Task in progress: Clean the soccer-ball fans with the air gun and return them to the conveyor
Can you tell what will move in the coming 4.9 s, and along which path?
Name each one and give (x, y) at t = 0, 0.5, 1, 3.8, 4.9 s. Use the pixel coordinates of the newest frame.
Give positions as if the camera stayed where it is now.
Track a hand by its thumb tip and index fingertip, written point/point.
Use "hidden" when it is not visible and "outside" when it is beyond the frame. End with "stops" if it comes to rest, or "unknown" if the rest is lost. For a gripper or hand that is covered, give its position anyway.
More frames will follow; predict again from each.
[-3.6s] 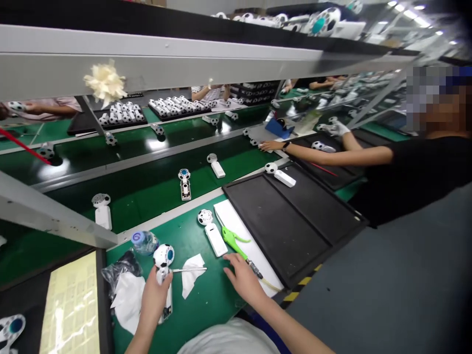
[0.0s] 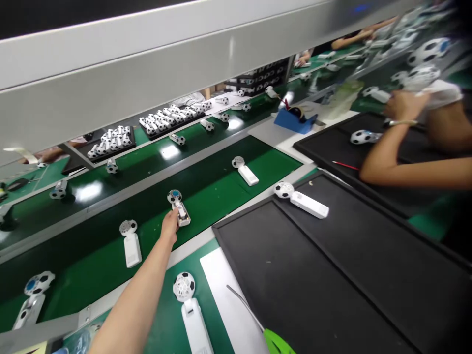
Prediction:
soccer-ball fan: (178, 207) (248, 211) stops
soccer-ball fan: (131, 243) (136, 235) (131, 324) (209, 207) (209, 207)
soccer-ball fan: (33, 299) (33, 299) (33, 299) (126, 342) outside
left hand: (175, 210)/(176, 214) (147, 237)/(142, 240) (155, 313)/(158, 298) (135, 339)/(141, 311) outside/(156, 328)

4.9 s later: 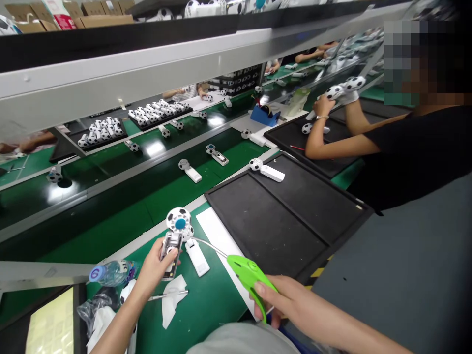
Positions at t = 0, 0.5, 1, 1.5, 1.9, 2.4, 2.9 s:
green air gun: (250, 275) (258, 267) (250, 256) (256, 282) (260, 316) outside (249, 344)
soccer-ball fan: (174, 241) (178, 209) (175, 183) stops
soccer-ball fan: (195, 252) (195, 252) (195, 252) (192, 249) (182, 282) (180, 287) (177, 280)
left hand: (178, 246)/(175, 241) (180, 217)/(180, 216) (165, 206)/(158, 204) (198, 249)/(190, 241) (191, 279)/(189, 271) (182, 309)/(179, 298) (181, 301)/(178, 288)
right hand: (252, 283)/(258, 314) (259, 269)/(257, 294) (251, 257)/(249, 280) (258, 285)/(256, 309) (263, 325)/(260, 349) outside outside

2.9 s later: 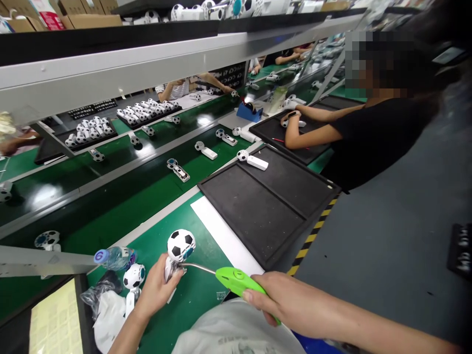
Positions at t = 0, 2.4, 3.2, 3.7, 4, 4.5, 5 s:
green air gun: (240, 282) hidden (234, 271) (236, 268) (234, 262) (215, 215) (211, 240)
soccer-ball fan: (177, 256) (193, 159) stops
soccer-ball fan: (49, 248) (93, 207) (182, 249) (182, 250) (176, 244) (162, 216) (150, 177)
left hand: (183, 269)/(179, 261) (98, 207)/(99, 211) (180, 260)/(178, 252) (179, 263)/(176, 253) (179, 255)/(176, 251) (162, 218)/(165, 218) (151, 184)/(147, 184)

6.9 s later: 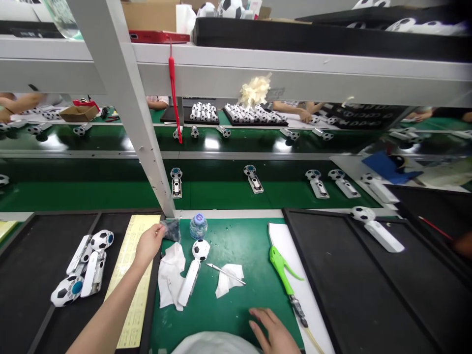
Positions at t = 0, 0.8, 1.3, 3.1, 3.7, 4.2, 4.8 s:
soccer-ball fan: (194, 269) (194, 269) (194, 269) (200, 254) (201, 254) (202, 252) (202, 250)
left hand: (163, 227)/(165, 229) (163, 227)/(164, 230) (207, 278)/(196, 277) (204, 256)/(195, 241) stops
right hand: (253, 320)/(248, 313) (250, 319)/(245, 313) (219, 286)/(212, 277) unknown

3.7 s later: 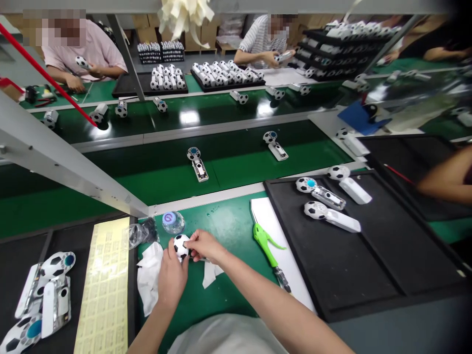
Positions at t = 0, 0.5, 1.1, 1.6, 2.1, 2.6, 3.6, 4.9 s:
soccer-ball fan: (180, 254) (180, 251) (180, 247) (181, 250) (183, 259) (187, 253) (191, 298) (272, 144)
left hand: (184, 254)/(173, 240) (184, 254)/(174, 240) (183, 254)/(173, 240) (183, 254)/(173, 240) (186, 256)/(175, 241) (186, 255)/(179, 240) (191, 272)/(175, 246) unknown
right hand: (185, 244)/(187, 243) (185, 244)/(187, 238) (182, 245)/(184, 238) (186, 244)/(185, 236) (187, 248)/(186, 239) (186, 249)/(183, 236) (229, 264)/(220, 263) (255, 179)/(254, 170)

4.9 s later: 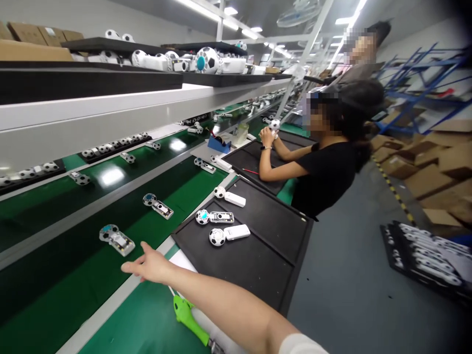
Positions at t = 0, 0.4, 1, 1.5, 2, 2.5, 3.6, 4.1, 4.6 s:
green air gun: (187, 318) (187, 318) (187, 318) (188, 317) (216, 307) outside outside outside outside
soccer-ball fan: (229, 234) (226, 236) outside outside outside outside outside outside outside
right hand: (127, 275)/(140, 248) (232, 237)/(230, 228) outside (200, 351)/(201, 315) (207, 350)/(203, 335) outside outside outside outside

